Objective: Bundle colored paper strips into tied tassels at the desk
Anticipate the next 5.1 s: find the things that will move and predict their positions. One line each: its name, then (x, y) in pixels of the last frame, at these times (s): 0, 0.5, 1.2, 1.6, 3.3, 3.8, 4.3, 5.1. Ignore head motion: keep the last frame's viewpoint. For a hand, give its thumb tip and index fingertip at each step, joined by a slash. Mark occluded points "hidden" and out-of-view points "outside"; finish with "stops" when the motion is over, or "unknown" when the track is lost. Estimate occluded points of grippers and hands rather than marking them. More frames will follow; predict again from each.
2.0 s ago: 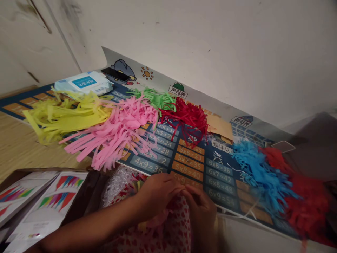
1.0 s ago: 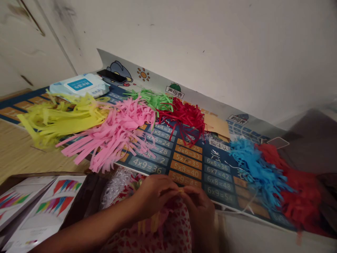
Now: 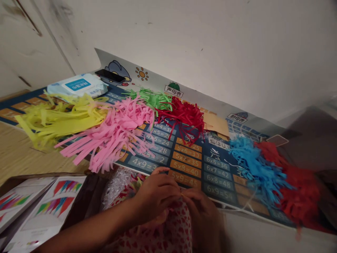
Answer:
yellow paper tassel: (158, 219) (164, 210) (172, 198) (164, 204) hidden hidden hidden hidden
white string: (233, 166) (233, 166) (234, 160) (186, 181) hidden hidden hidden hidden
left hand: (179, 194)/(181, 199) (178, 189)/(183, 193) (182, 188)/(181, 195) (179, 182)/(174, 183) (164, 197)/(165, 201) (155, 105)/(148, 108) (135, 100)/(130, 101) (147, 105)/(146, 102)
right hand: (185, 196)/(181, 198) (185, 192)/(183, 195) (231, 159)/(230, 161) (187, 184)/(186, 191) unknown

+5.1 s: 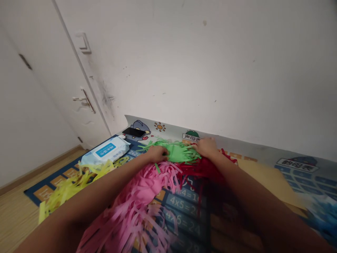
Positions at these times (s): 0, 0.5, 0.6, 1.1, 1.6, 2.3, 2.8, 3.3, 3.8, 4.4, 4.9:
green paper tassel: (176, 151) (174, 151) (174, 151) (175, 151) (176, 150) (176, 151) (176, 151) (176, 152) (176, 152) (167, 144) (157, 99)
left hand: (168, 159)/(167, 155) (168, 163)/(167, 157) (168, 162)/(167, 157) (169, 159)/(169, 158) (173, 160)/(170, 159) (173, 164)/(171, 160) (174, 165)/(172, 161) (176, 159)/(169, 161) (175, 157)/(172, 158) (163, 135)/(163, 132) (150, 86)/(151, 85)
right hand: (190, 145)/(197, 149) (179, 162)/(182, 159) (180, 161)/(182, 159) (180, 156)/(181, 158) (180, 160)/(179, 156) (179, 160)/(179, 156) (178, 161)/(178, 160) (178, 161)/(179, 163) (178, 163)/(178, 165) (174, 173)/(178, 169) (175, 170)/(177, 169)

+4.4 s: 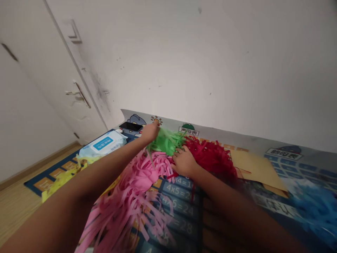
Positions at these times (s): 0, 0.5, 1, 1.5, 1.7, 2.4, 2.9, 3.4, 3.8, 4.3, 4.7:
green paper tassel: (163, 137) (151, 92) (199, 213) outside (237, 249) outside (225, 247) (218, 239) (217, 237) (231, 239) (229, 238)
left hand: (160, 128)/(159, 126) (144, 78)/(145, 77) (178, 239)/(191, 213) outside/(231, 252) outside/(233, 247) outside (211, 244)/(206, 251) (208, 223)/(202, 224) (207, 223)/(207, 221) outside/(215, 238) (212, 236)/(214, 233)
right hand: (170, 164)/(174, 160) (170, 160)/(172, 160) outside/(178, 235) unknown

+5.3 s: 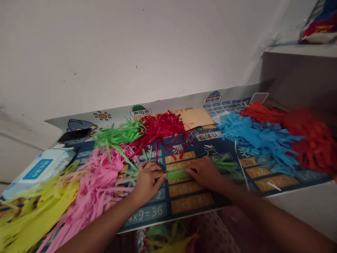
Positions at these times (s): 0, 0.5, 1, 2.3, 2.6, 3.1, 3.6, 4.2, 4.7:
green paper tassel: (176, 174) (177, 174) (181, 168) (179, 171) (179, 171) (178, 172) (177, 171) (175, 165) outside
left hand: (167, 174)/(165, 180) (166, 173)/(167, 173) (174, 176)/(174, 175) (171, 177)/(177, 177) (174, 178)/(175, 177) (171, 173)/(173, 173) (170, 170)/(170, 172) (173, 172)/(177, 171) outside/(189, 249)
right hand: (187, 170)/(192, 174) (188, 170)/(190, 170) (187, 168)/(187, 168) (190, 167)/(191, 168) (185, 172)/(187, 174) (184, 170)/(186, 171) (185, 169)/(187, 170) (179, 169)/(182, 171) outside/(188, 247)

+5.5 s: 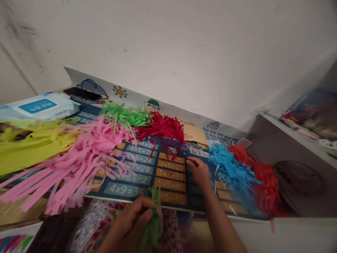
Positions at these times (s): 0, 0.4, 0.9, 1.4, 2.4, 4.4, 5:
green paper tassel: (154, 221) (153, 221) (149, 234) hidden hidden hidden (144, 240)
white string: (216, 179) (216, 179) (216, 179) (216, 179) (216, 179) (214, 180) (180, 206)
left hand: (155, 212)/(158, 220) (155, 199)/(152, 211) (159, 212)/(161, 220) (160, 219)/(158, 225) (159, 226)/(161, 229) unknown
right hand: (186, 165)/(184, 164) (185, 159)/(183, 160) (165, 217)/(162, 219) (165, 220)/(162, 222) (164, 227)/(163, 227) (218, 155)/(215, 159) (164, 215)/(163, 223)

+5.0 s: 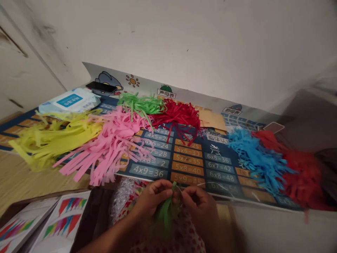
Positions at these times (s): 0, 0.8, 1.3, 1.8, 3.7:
green paper tassel: (166, 209) (168, 209) (145, 238) hidden outside
white string: (197, 186) (187, 197) (234, 232) outside (117, 204)
bunch of multicolored tassels: (137, 195) (137, 195) (137, 195) (137, 195) (182, 237)
left hand: (174, 192)/(171, 188) (172, 200)/(178, 195) (174, 206)/(170, 211) (174, 211)/(171, 216) (116, 213)/(121, 196)
right hand: (183, 192)/(183, 199) (201, 189)/(200, 203) unknown

